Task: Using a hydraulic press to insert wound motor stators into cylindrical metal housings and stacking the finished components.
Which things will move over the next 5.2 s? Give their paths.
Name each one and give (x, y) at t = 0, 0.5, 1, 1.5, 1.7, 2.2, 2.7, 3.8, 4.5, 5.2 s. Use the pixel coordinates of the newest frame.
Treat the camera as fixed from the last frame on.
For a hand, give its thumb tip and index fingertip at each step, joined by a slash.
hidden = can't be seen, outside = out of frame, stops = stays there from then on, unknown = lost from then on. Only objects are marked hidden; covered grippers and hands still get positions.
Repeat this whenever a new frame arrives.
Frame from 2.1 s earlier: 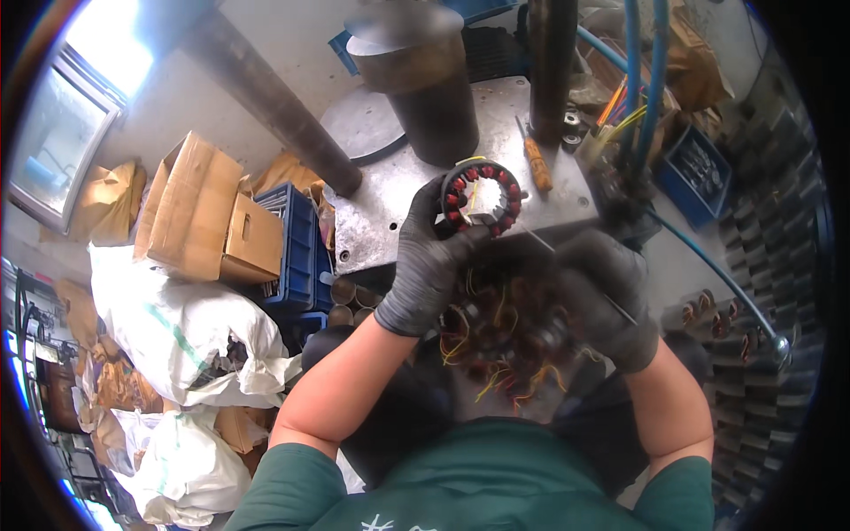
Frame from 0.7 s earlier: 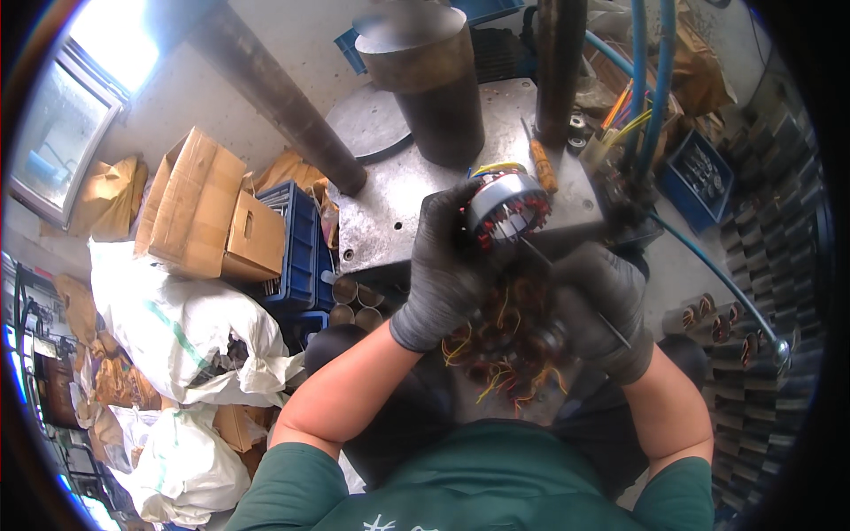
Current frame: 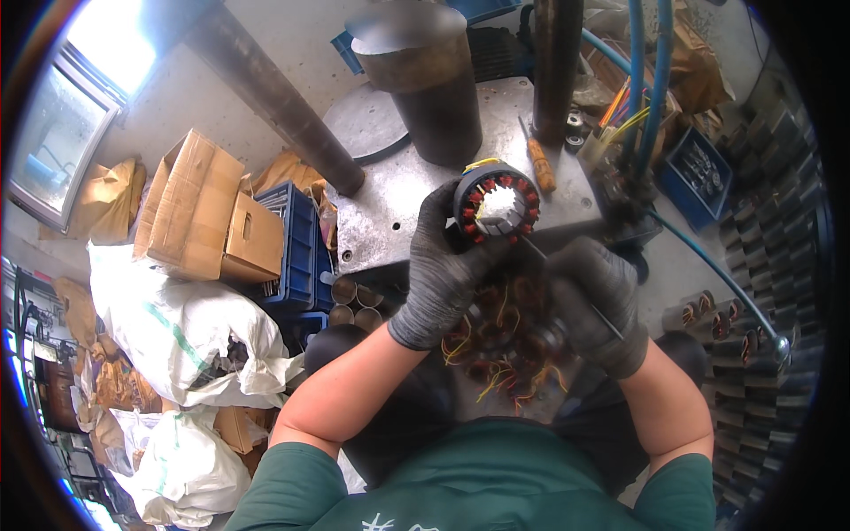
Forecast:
wound stator with red coils: (497, 204) (487, 202) (492, 202) (488, 200) (494, 203) (535, 218) (536, 212) (530, 215) (466, 179) (504, 204)
thin metal rod: (574, 287) (567, 283) (572, 284) (617, 287) (617, 276) (618, 253) (620, 239) (612, 244) (549, 206) (497, 180)
left hand: (511, 239)/(469, 182) (495, 225)/(489, 186) (497, 228)/(471, 181) (486, 234)/(477, 184) (477, 249)/(482, 183) (523, 268)/(499, 200) (526, 259)/(499, 197) (522, 256)/(498, 194) (448, 197)/(443, 177) (530, 264)/(526, 210)
right hand: (560, 277)/(555, 272) (558, 283)/(550, 274) (562, 281)/(556, 270) (582, 259)/(575, 242) (572, 236)/(557, 216) (571, 227)/(572, 206) (573, 213)/(570, 198) (569, 215)/(565, 198) (531, 212)/(518, 192) (541, 209)/(511, 188)

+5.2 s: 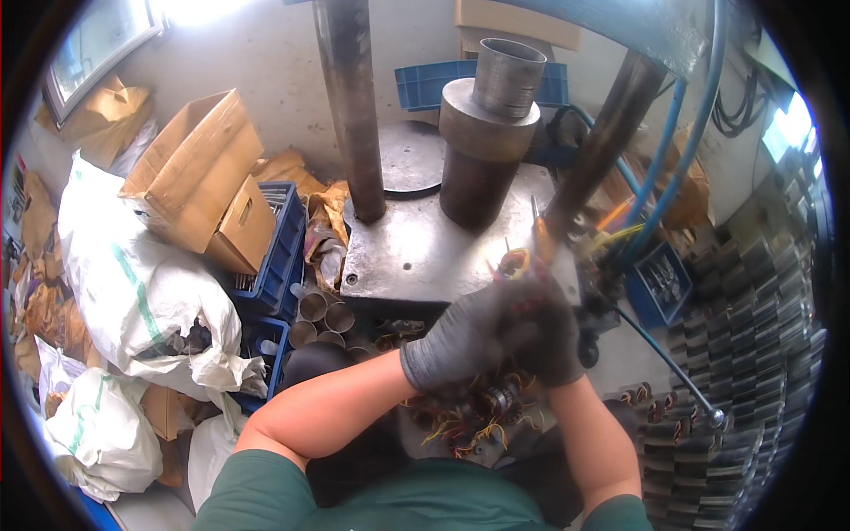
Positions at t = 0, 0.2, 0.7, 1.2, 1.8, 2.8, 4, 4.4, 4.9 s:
wound stator with red coils: (521, 276) (543, 284) (521, 328) (518, 330) (543, 316) (506, 42) (515, 43) (511, 33) (511, 33)
left hand: (532, 329)/(541, 286) (486, 281)/(489, 258) (516, 316)/(530, 300) (526, 335)/(527, 291) (523, 324)/(515, 266) (486, 17)/(475, 16) (526, 59)/(488, 35) (416, 90)/(384, 64) (297, 369)/(284, 361)
right hand: (549, 288)/(523, 263) (578, 285)/(542, 266) (519, 329)/(510, 292) (521, 347)/(523, 291) (540, 331)/(536, 285) (554, 290)/(524, 265) (539, 318)/(525, 282) (647, 376)/(660, 329) (714, 365)/(725, 354)

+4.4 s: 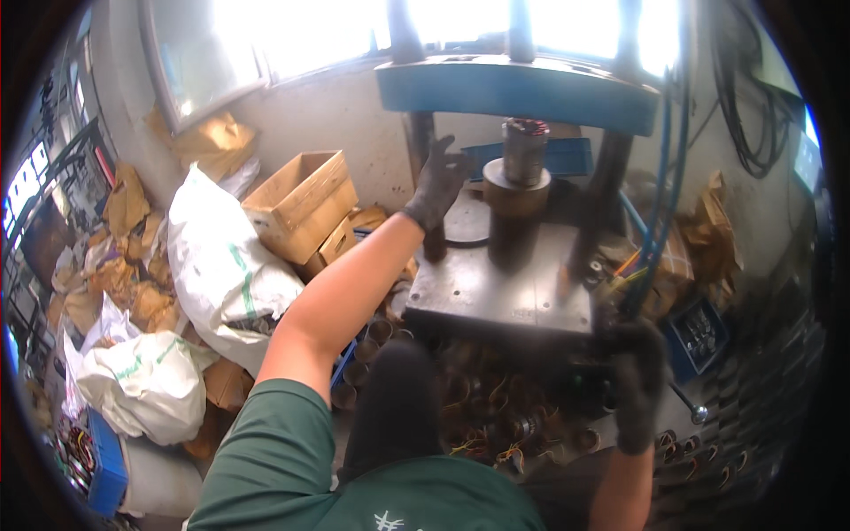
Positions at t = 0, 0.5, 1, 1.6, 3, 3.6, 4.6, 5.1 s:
cylindrical steel housing: hidden (355, 373) (354, 332) (356, 255) (515, 95) (523, 101) (529, 105) (530, 105)
blue press lever with metal knob: (675, 388) hidden hidden (671, 326) (671, 330) (672, 344) (647, 392) (647, 391)
left hand: (470, 166)/(451, 146) (357, 373)/(348, 365) (387, 401)/(385, 397) (327, 259)/(355, 244) (531, 92)/(503, 81) (541, 121)/(508, 103) (543, 147)/(518, 131) (545, 148)/(519, 128)
right hand: (620, 362)/(632, 326) (700, 369)/(714, 361) (741, 281)/(754, 269) (726, 296)/(750, 285) (719, 294)/(734, 278) (722, 306)/(727, 284) (637, 454)/(645, 451) (642, 449)/(649, 454)

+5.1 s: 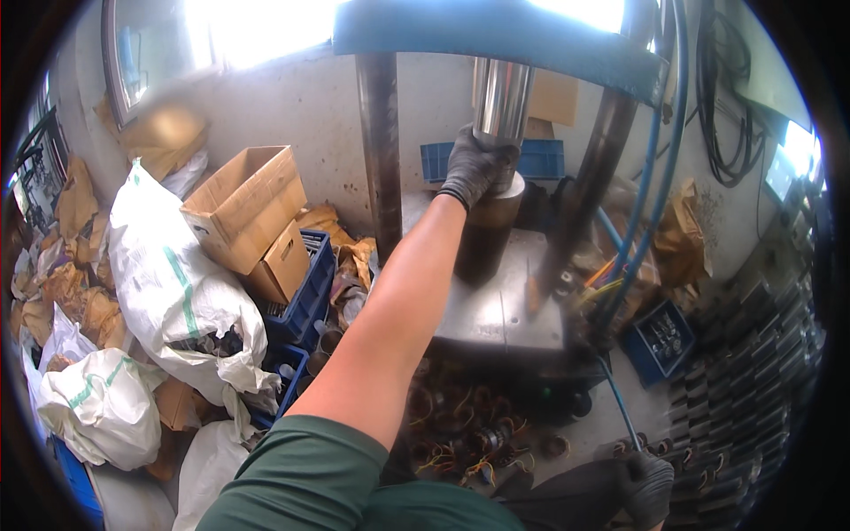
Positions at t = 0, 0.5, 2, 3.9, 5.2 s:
cylindrical steel housing: (502, 104) (489, 106) (499, 119) (500, 140) (500, 134)
blue press lever with metal knob: (620, 404) (617, 398) (620, 409) (628, 405) (659, 327)
left hand: (516, 151)/(487, 127) (504, 141)/(494, 121) (511, 146)/(490, 127) (511, 160)/(487, 148) (503, 131)/(501, 129)
right hand: (621, 464)/(628, 468) (625, 461)/(629, 462) (617, 470)/(618, 463) (630, 466)/(630, 453) (687, 255)/(714, 225)

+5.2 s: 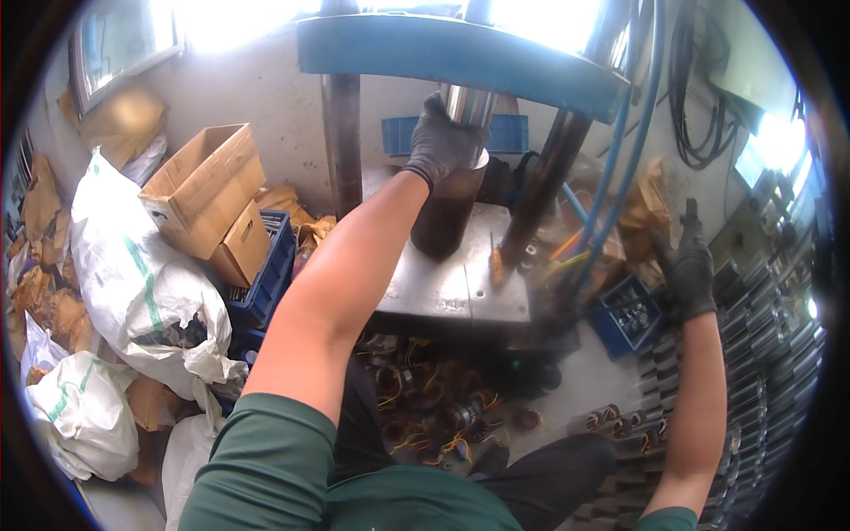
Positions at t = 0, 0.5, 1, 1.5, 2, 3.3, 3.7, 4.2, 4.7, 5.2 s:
wound stator with red coils: hidden hidden hidden hidden hidden (567, 438) (610, 522) outside outside outside
cylindrical steel housing: (464, 149) (449, 263) (436, 276) (415, 280) (478, 271) (546, 454) (588, 530) outside outside outside
cylindrical steel housing: (467, 109) (421, 223) (411, 241) (399, 258) (411, 272) (460, 133) stops
blue press lever with metal knob: (630, 301) (610, 349) (619, 367) stops
left hand: (472, 105)/(469, 103) (442, 237)/(433, 225) (432, 249)/(422, 250) (400, 241)/(384, 225) (397, 233)/(387, 230) (484, 325)/(484, 317) (481, 338)/(469, 336) (412, 380)/(422, 379) (395, 359)/(407, 356) (399, 355)/(391, 352)
right hand: (658, 231)/(686, 204) (640, 364)/(651, 335) (426, 305)/(451, 251) (410, 305)/(421, 248) (464, 304)/(486, 247) (542, 464)/(608, 411) (593, 521)/(628, 514) outside outside outside

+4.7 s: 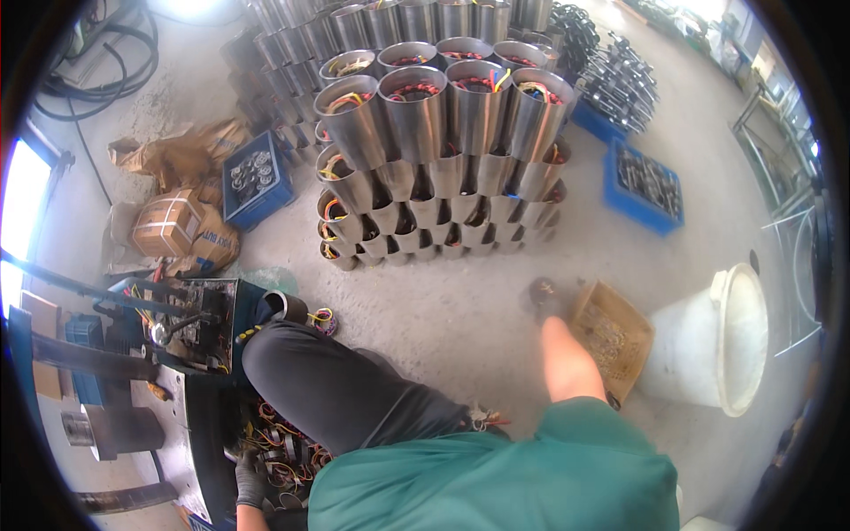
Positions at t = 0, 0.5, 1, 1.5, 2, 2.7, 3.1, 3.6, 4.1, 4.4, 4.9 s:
wound stator with red coils: (550, 255) (573, 254) (569, 212) hidden hidden hidden hidden hidden hidden hidden hidden
cylindrical steel housing: (542, 295) (572, 260) (565, 220) hidden hidden hidden hidden hidden hidden hidden hidden
wound stator with red coils: hidden hidden hidden hidden hidden (193, 437) (172, 438) (173, 434) (173, 435) (175, 433) (174, 449)
left hand: (260, 465)/(257, 455) (260, 458)/(263, 459) (247, 473)/(247, 467) (281, 444)/(275, 436) (313, 438)/(301, 437) (203, 458)/(193, 432) (173, 466)/(166, 429) (190, 451)/(165, 437) (189, 454)/(162, 436) (196, 452)/(163, 440) (191, 444)/(152, 448)
right hand: (546, 284)/(546, 293) (567, 265)/(572, 265) (520, 221)/(519, 219) (501, 302)/(495, 300) (217, 398)/(215, 391) (176, 421)/(182, 416) (169, 417)/(166, 408) (167, 420)/(162, 414) (169, 419)/(162, 413) (172, 424)/(166, 414) (180, 437)/(164, 427)

